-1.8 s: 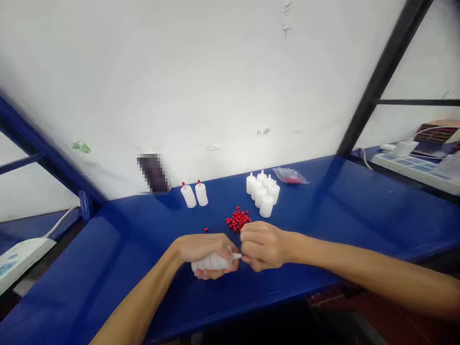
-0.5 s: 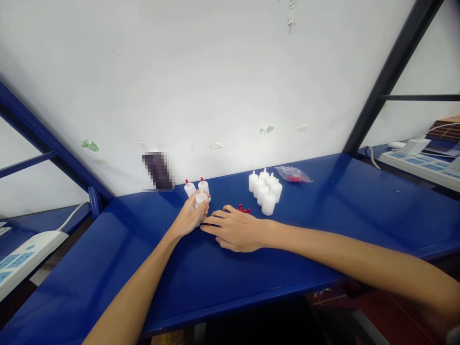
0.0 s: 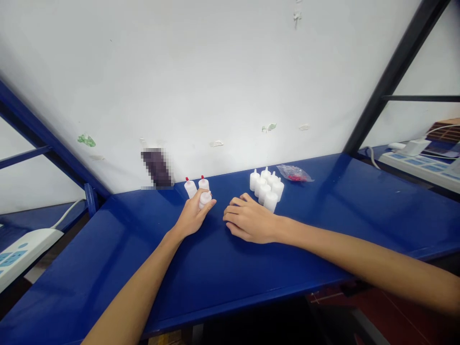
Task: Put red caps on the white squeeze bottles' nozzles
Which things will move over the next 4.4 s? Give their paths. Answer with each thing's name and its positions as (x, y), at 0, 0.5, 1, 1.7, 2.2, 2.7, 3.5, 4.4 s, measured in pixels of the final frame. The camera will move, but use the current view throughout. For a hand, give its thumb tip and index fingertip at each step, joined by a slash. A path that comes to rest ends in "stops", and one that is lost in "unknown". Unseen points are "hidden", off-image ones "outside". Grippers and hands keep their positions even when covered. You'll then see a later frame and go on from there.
white squeeze bottle: (204, 201) (225, 216) (220, 216) (233, 228) (224, 223) (199, 214) (223, 222) (238, 222)
white nozzle top: hidden hidden (285, 204) (282, 204) (282, 204) (268, 209) (245, 217) hidden
left hand: (215, 200)/(212, 198) (238, 222)/(231, 216) (226, 215)/(228, 213) (246, 230)/(239, 233) (235, 226)/(227, 228) (208, 200)/(210, 213) (236, 227)/(237, 206) (245, 230)/(245, 218)
right hand: (227, 224)/(229, 223) (233, 210)/(240, 216) (285, 199)/(300, 209) (240, 216)/(255, 232) (232, 212)/(244, 226) (247, 208)/(254, 219) (252, 210)/(258, 219) (267, 213)/(285, 227)

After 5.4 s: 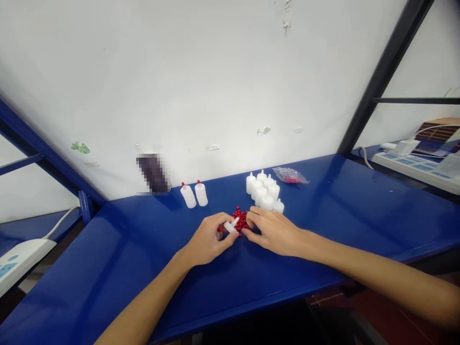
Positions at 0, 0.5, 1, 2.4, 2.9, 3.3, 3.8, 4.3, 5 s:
white squeeze bottle: (229, 227) (218, 234) hidden (227, 237) (219, 221) (234, 232) hidden hidden hidden
white nozzle top: (278, 207) (269, 214) (279, 205) stops
left hand: (238, 232)/(237, 231) (228, 231)/(234, 220) (226, 224)/(232, 228) (243, 240)/(232, 248) (229, 220)/(222, 230) (241, 242)/(233, 233) (214, 224)/(220, 215) (221, 229)/(222, 223) (207, 214)/(209, 215)
right hand: (246, 229)/(255, 231) (274, 209)/(287, 221) (277, 190)/(293, 201) (237, 236)/(242, 246) (242, 229)/(245, 231) (237, 226)/(245, 236) (282, 186)/(299, 198) (257, 246)/(255, 238) (228, 233)/(235, 232)

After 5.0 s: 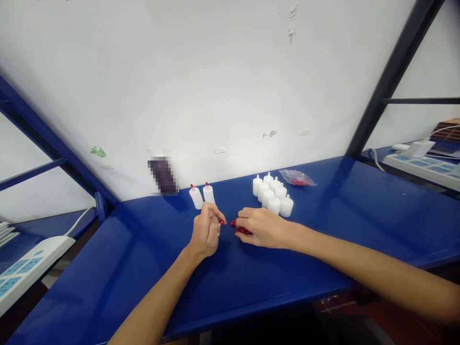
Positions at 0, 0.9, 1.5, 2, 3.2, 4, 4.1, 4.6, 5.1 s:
white squeeze bottle: hidden (232, 227) (227, 229) (213, 215) hidden hidden hidden hidden hidden
white squeeze bottle with red cap: (209, 195) (209, 195) (209, 195) (209, 195) (209, 195) (219, 206) (219, 208) (219, 208) (221, 212)
left hand: (216, 215)/(218, 216) (236, 230)/(234, 228) (232, 226)/(226, 231) (223, 212)/(214, 225) (214, 199)/(210, 183) (222, 204)/(223, 198) (223, 206)/(224, 199) (223, 207)/(226, 205) (226, 208)/(229, 212)
right hand: (236, 233)/(242, 233) (234, 217)/(246, 230) (229, 222)/(246, 237) (247, 213)/(253, 222) (292, 191)/(304, 200) (257, 245)/(255, 241) (250, 250)/(242, 242) (261, 227)/(258, 227) (289, 190)/(288, 193)

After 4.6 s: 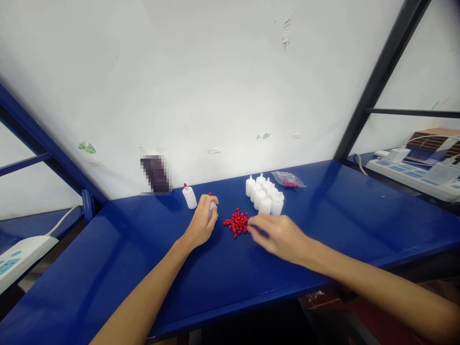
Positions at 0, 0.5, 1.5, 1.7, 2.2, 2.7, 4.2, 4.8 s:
white squeeze bottle with red cap: (212, 208) (214, 211) (211, 210) (209, 208) (202, 208) (202, 208) (202, 235) (202, 236)
left hand: (216, 207)/(219, 205) (219, 207)/(222, 211) (218, 211)/(217, 196) (215, 208)/(214, 195) (210, 204)/(210, 202) (212, 207)/(210, 204) (219, 215)/(214, 231) (223, 226)/(217, 238)
right hand: (252, 226)/(249, 226) (280, 191)/(279, 194) (229, 242)/(225, 211) (221, 238)/(221, 208) (215, 229)/(211, 223) (214, 218)/(211, 221) (218, 218)/(221, 226) (220, 227)/(230, 236)

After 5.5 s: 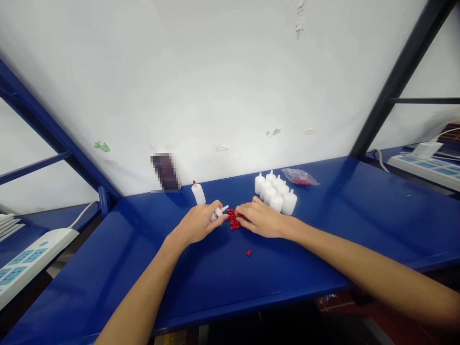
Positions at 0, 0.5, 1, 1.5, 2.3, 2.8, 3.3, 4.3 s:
white squeeze bottle with red cap: (216, 214) (219, 217) (222, 217) (219, 217) (234, 226) (223, 248) (195, 205) (231, 220)
left hand: (227, 216)/(222, 215) (229, 218)/(223, 217) (233, 220)/(227, 217) (225, 215)/(226, 215) (244, 229)/(237, 227) (251, 250)/(236, 257) (206, 206)/(195, 218) (237, 227)/(236, 217)
right hand: (237, 218)/(244, 223) (255, 260)/(249, 252) (238, 215)/(241, 219) (280, 220)/(297, 230) (240, 220)/(245, 230) (248, 253)/(257, 258) (251, 255)/(247, 255) (242, 221)/(240, 222)

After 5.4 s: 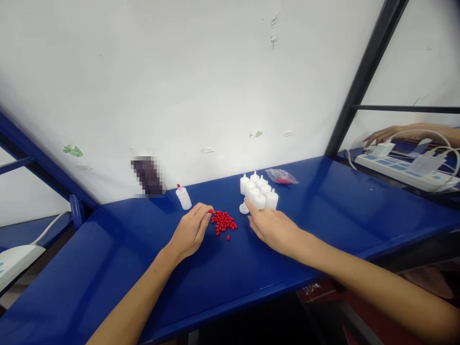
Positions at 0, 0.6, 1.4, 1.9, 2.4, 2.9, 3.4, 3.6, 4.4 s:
white squeeze bottle with red cap: hidden (207, 218) (217, 230) (197, 215) (196, 223) (194, 231) (206, 224) stops
white nozzle top: (244, 208) (267, 217) (267, 217) (267, 217) (229, 218) (266, 218) stops
left hand: (209, 214)/(215, 217) (213, 218)/(212, 218) (228, 235)/(225, 236) (207, 215)/(201, 224) (218, 228)/(222, 215) (196, 226)/(197, 232) (206, 225)/(213, 202) (214, 231)/(216, 216) (219, 222)/(213, 236)
right hand: (255, 219)/(247, 204) (270, 204)/(274, 209) (222, 229)/(232, 241) (227, 228)/(232, 227) (234, 214)/(239, 221) (262, 202)/(273, 212) (206, 234)/(213, 234) (214, 215)/(222, 228) (211, 213)/(219, 233)

